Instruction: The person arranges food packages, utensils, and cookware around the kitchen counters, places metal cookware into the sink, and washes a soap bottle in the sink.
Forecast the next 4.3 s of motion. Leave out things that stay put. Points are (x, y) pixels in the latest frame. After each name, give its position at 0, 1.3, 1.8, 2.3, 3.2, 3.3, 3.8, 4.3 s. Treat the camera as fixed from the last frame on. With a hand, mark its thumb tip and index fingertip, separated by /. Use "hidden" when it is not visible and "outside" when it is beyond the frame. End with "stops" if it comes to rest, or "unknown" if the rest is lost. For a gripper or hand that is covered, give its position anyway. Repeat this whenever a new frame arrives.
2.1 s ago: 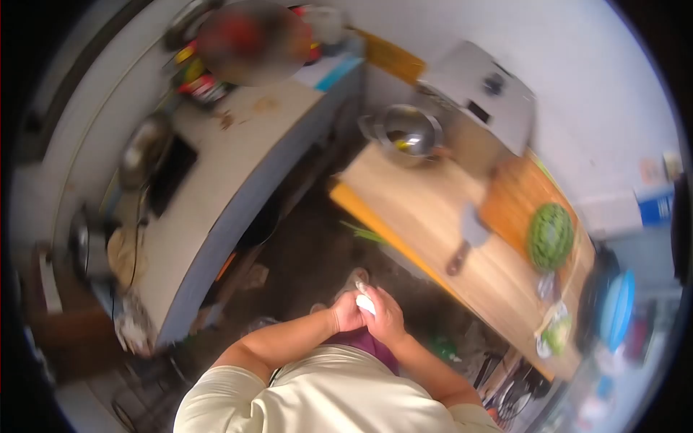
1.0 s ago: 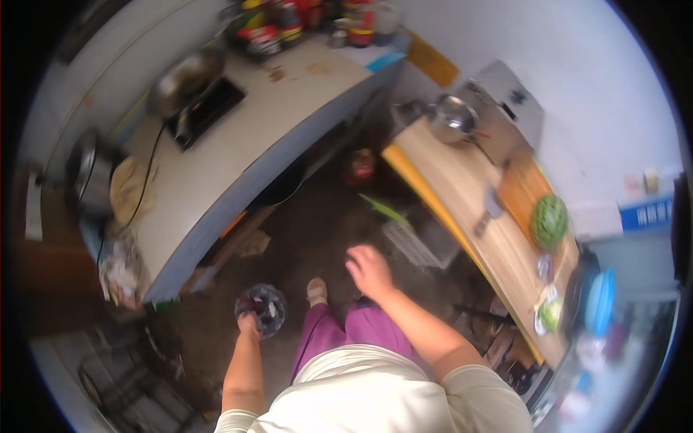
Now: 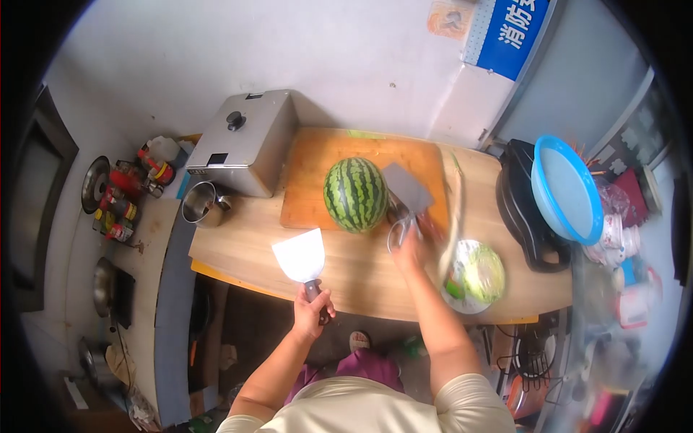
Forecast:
wide metal spatula with wooden handle: (303, 263) (320, 274) (274, 364) outside hidden hidden hidden hidden
cleaver and scissors: (407, 206) (407, 191) (397, 314) outside hidden hidden hidden hidden
left hand: (327, 291)/(320, 283) (342, 302)/(334, 294) (299, 381)/(296, 376) outside unknown
right hand: (399, 243)/(414, 225) (421, 214)/(430, 202) (384, 315)/(386, 310) outside unknown

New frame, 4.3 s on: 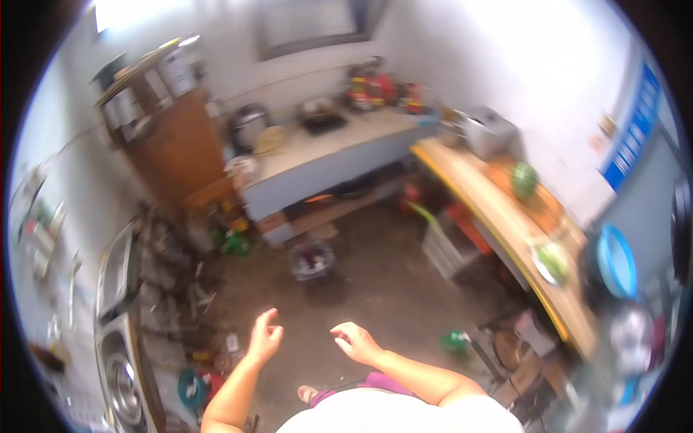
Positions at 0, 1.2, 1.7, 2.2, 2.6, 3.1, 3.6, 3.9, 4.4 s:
long green onion: (556, 231) (556, 231) (554, 235) (553, 225) (537, 211) (538, 204) stops
half cabbage: (553, 260) (553, 260) (555, 263) (555, 259) (563, 265) (582, 257) (619, 241) (609, 254) (611, 256)
left hand: (279, 329)/(273, 311) (507, 228)/(512, 228) (532, 247)/(536, 236) (532, 233)/(534, 226) (521, 220)/(522, 213) (534, 223)/(542, 217) (536, 236)/(543, 234) (528, 236)/(535, 234) (537, 250)/(541, 243)
right hand: (338, 339)/(334, 331) (551, 268)/(551, 274) (562, 266)/(559, 272) (561, 258)/(560, 270) (567, 269)/(567, 273) (587, 261)/(587, 265) (622, 244)/(624, 248) (615, 257)/(619, 262) (544, 254)/(551, 256)

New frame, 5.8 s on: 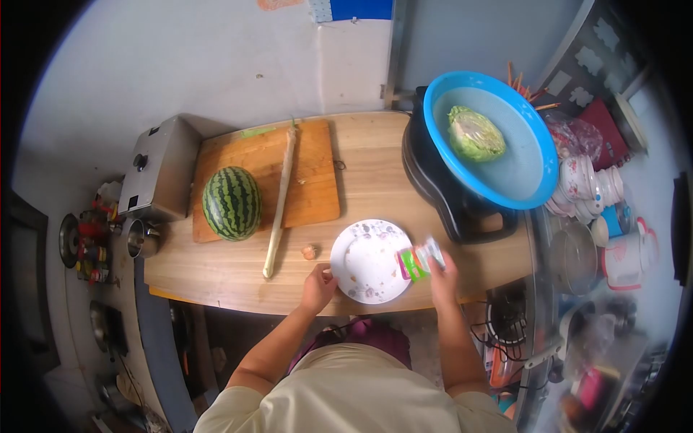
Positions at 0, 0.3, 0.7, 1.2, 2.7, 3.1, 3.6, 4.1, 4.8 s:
white floral plate: (371, 261) (373, 261) (346, 263) (331, 247) (325, 221) (277, 208) (279, 256) (423, 288) (530, 269)
left hand: (336, 278)/(331, 267) (344, 276)/(340, 267) (313, 277)/(312, 263) (294, 265)/(294, 251) (286, 241)/(284, 234) (250, 246)/(246, 239) (251, 285)/(245, 271) (388, 317)/(386, 297) (518, 283)/(513, 270)
right hand: (429, 257)/(432, 249) (426, 264)/(427, 256) (426, 260)/(439, 252) (298, 258)/(316, 214) (339, 242)/(344, 208) (324, 290)/(316, 274) (334, 282)/(342, 273) (458, 321)/(444, 318) (573, 284)/(576, 285)

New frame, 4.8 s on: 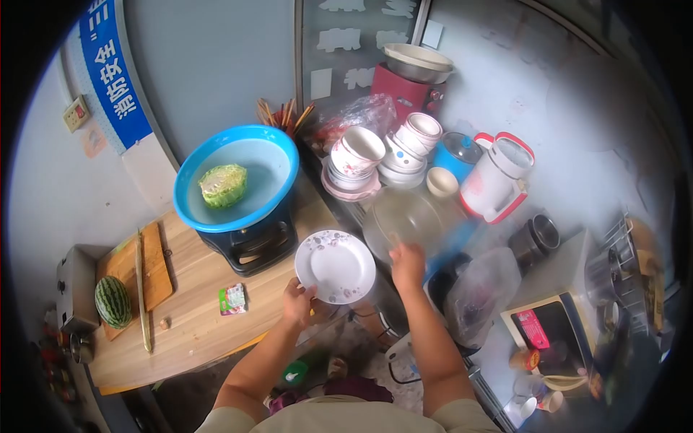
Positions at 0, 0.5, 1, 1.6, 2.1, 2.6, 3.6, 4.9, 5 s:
white floral plate: (336, 266) (390, 236) (401, 229) stops
clear plastic bag of dried noodles: (484, 292) (484, 292) (484, 292) (487, 293) (496, 287) (387, 332) (406, 428) (597, 296) (595, 280)
left hand: (315, 286)/(310, 277) (370, 263)/(374, 248) (371, 282)/(375, 276) (401, 330)/(408, 326) (414, 335)/(422, 326) (383, 377)/(396, 353) outside (613, 329)/(613, 305) (612, 310)/(610, 288)
right hand: (393, 253)/(397, 253) (395, 251)/(399, 242) (420, 284)/(437, 251) (466, 323)/(511, 299) (496, 323)/(520, 302) (394, 382)/(408, 360) outside (656, 312)/(663, 293) (662, 306)/(666, 288)

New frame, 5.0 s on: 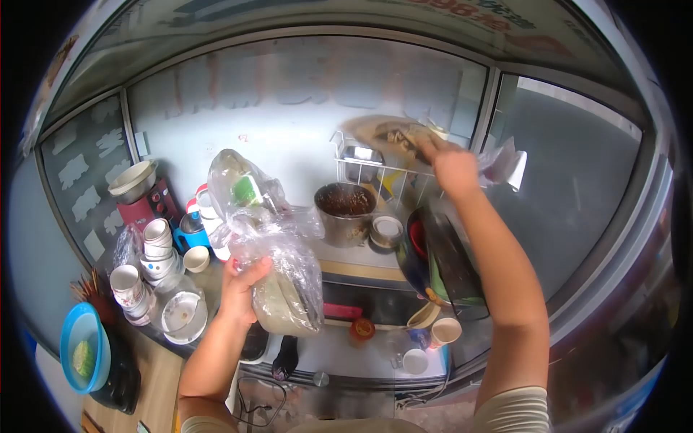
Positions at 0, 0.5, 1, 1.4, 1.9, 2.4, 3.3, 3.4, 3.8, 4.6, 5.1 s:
clear plastic bag of dried noodles: (267, 245) (198, 275) (219, 320) (281, 326) (350, 308) (365, 143) (405, 100) (398, 99) (392, 117) (384, 144) (383, 140)
brown paper food pouch: (398, 141) (316, 231) (342, 373) (343, 372) (347, 367) stops
left hand: (268, 260)/(266, 240) (198, 282)/(192, 271) (225, 338)/(206, 311) (276, 350)/(268, 321) (332, 344)/(337, 326) (355, 285)/(352, 244) (368, 166)/(365, 167) (369, 165)/(363, 168) (372, 160)/(360, 165) (374, 159)/(361, 164) (370, 157)/(369, 152)
right hand: (436, 155)/(421, 138) (399, 264)/(390, 255) (388, 370)/(387, 361) (379, 372)/(401, 338) (344, 354)/(375, 293) (386, 183)/(409, 132) (419, 112)/(451, 88) (407, 106)/(437, 84) (401, 117)/(417, 97) (391, 181)/(392, 183) (400, 164)/(409, 149)

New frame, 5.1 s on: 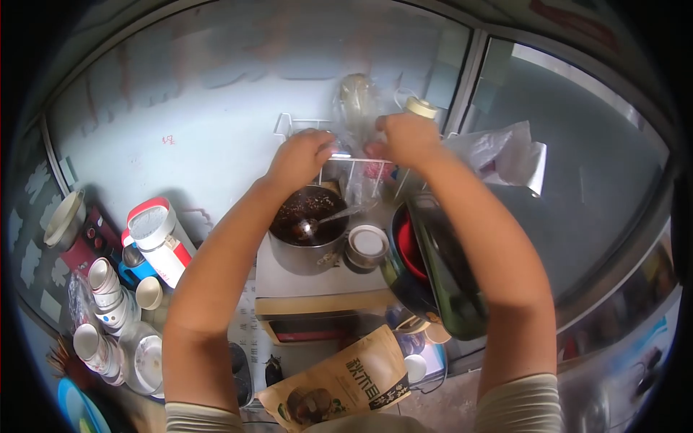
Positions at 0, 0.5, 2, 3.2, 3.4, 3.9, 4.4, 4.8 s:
clear plastic bag of dried noodles: (361, 130) (378, 119) stops
translucent bag with white and red package: (501, 157) (523, 134) (508, 130) (513, 178) (514, 180) (505, 116) (485, 87) (472, 75)
left hand: (332, 148)/(330, 140) (379, 169)/(382, 160) (405, 178)/(444, 152) (448, 204)/(451, 200) (448, 199)/(453, 194) (457, 116)/(453, 107) (428, 152)/(431, 135) (394, 172)/(410, 163)
right hand: (375, 154)/(384, 132) (493, 140)/(490, 141) (462, 196)/(461, 190) (489, 200)/(495, 195) (495, 197)/(499, 189) (491, 173)/(511, 161) (469, 114)/(478, 116) (461, 106)/(469, 106)

